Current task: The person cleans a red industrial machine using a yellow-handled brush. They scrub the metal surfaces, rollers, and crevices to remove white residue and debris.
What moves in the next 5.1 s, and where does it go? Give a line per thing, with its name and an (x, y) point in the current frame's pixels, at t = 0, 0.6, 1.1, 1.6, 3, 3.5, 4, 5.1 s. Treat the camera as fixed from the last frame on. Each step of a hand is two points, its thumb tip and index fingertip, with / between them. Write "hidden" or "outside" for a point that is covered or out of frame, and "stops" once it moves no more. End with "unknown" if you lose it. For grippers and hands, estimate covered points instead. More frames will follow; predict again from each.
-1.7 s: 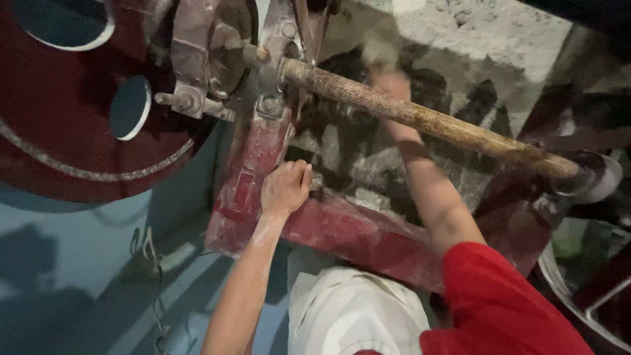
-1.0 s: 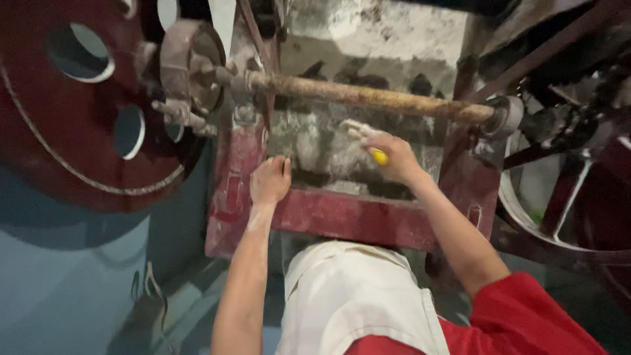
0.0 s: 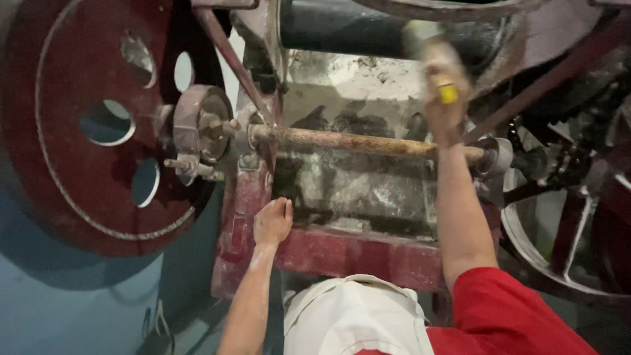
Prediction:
yellow-handled brush: (435, 61) (388, 71) (386, 89) (374, 18) (329, 85) (294, 39) (312, 39) (300, 71)
right hand: (416, 75)/(412, 69) (392, 91)/(379, 82) (400, 89)/(388, 85) (364, 32)/(366, 31) (346, 84)/(336, 78) (310, 53)/(302, 41) (333, 39)/(325, 37) (305, 79)/(304, 79)

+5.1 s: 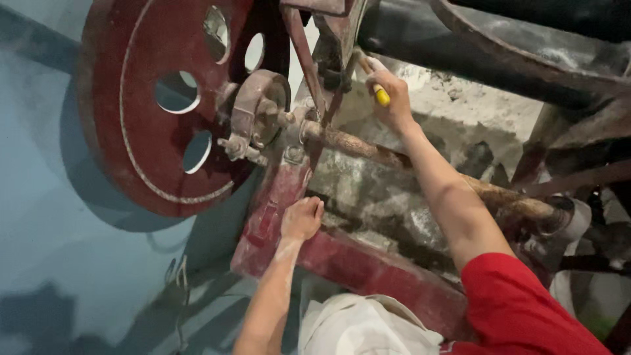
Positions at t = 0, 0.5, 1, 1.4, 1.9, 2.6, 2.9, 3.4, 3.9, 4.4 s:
yellow-handled brush: (371, 75) (381, 74) (410, 8) (398, 87) (393, 112) (573, 101) (487, 146) (524, 130) (568, 112) (593, 75)
right hand: (373, 84)/(372, 84) (377, 87)/(372, 77) (388, 4)/outside (391, 92)/(390, 88) (391, 113)/(392, 112) (566, 106)/(565, 106) (492, 142)/(495, 138) unknown

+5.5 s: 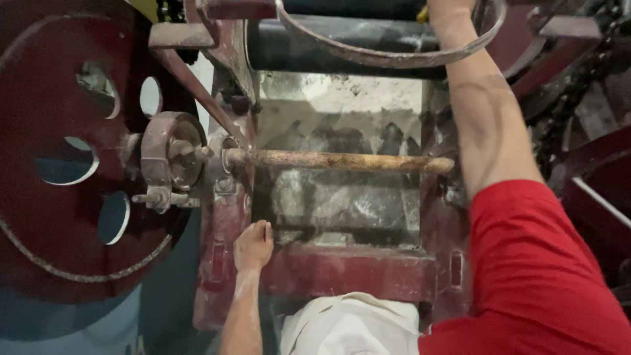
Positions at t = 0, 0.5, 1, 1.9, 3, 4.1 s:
yellow-handled brush: hidden (417, 116) (394, 125) (452, 48) (389, 109) (267, 104)

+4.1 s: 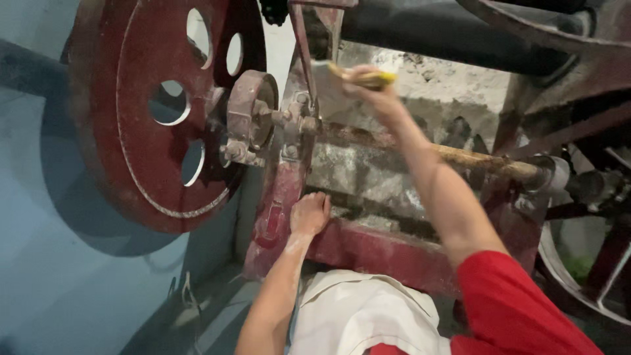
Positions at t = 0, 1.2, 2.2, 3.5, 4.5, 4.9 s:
yellow-handled brush: (350, 77) outside outside hidden (478, 107) (463, 106)
right hand: (349, 90)/(352, 83) outside outside unknown

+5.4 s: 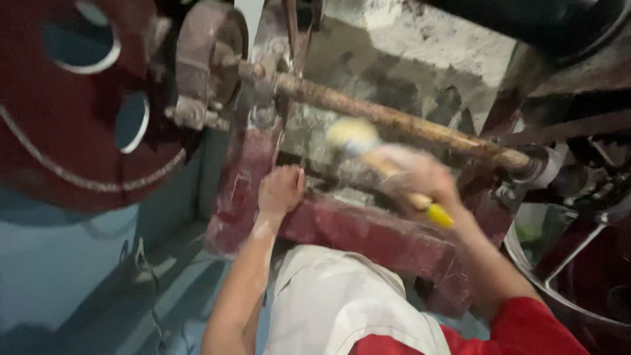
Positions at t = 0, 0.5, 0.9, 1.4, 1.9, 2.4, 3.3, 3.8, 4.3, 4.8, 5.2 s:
yellow-handled brush: (383, 166) (404, 70) (386, 57) (355, 65) (326, 73) (345, 77) (334, 82) (328, 85) (382, 87) (405, 101) (470, 69)
right hand: (387, 185)/(385, 181) (386, 72)/(390, 65) (371, 64)/(373, 55) (314, 78)/(313, 71) (313, 81)/(310, 74) (333, 90)/(330, 84) (334, 62)/(332, 55) (319, 91)/(313, 85) (375, 85)/(375, 82) (409, 94)/(412, 97) (461, 58)/(465, 61)

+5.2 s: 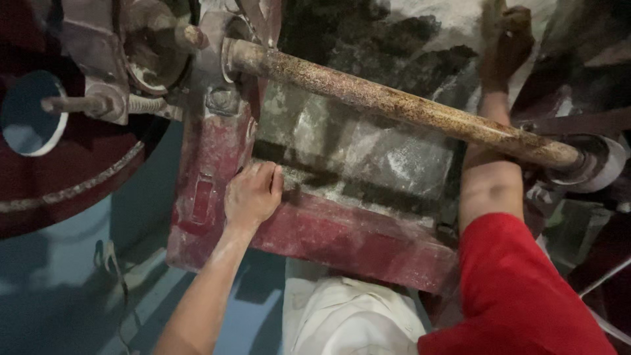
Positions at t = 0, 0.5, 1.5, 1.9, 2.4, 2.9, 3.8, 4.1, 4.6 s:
yellow-handled brush: (498, 25) (485, 28) (388, 157) (459, 83) (452, 65) (441, 78) (407, 123) (373, 136) (337, 163)
right hand: (487, 9)/(491, 14) (467, 25)/(467, 25) (406, 172)/(399, 160) (450, 84)/(451, 69) (433, 87)/(433, 71) (438, 88)/(442, 71) (430, 111)/(428, 96) (407, 119)/(401, 107) (346, 151)/(337, 140)

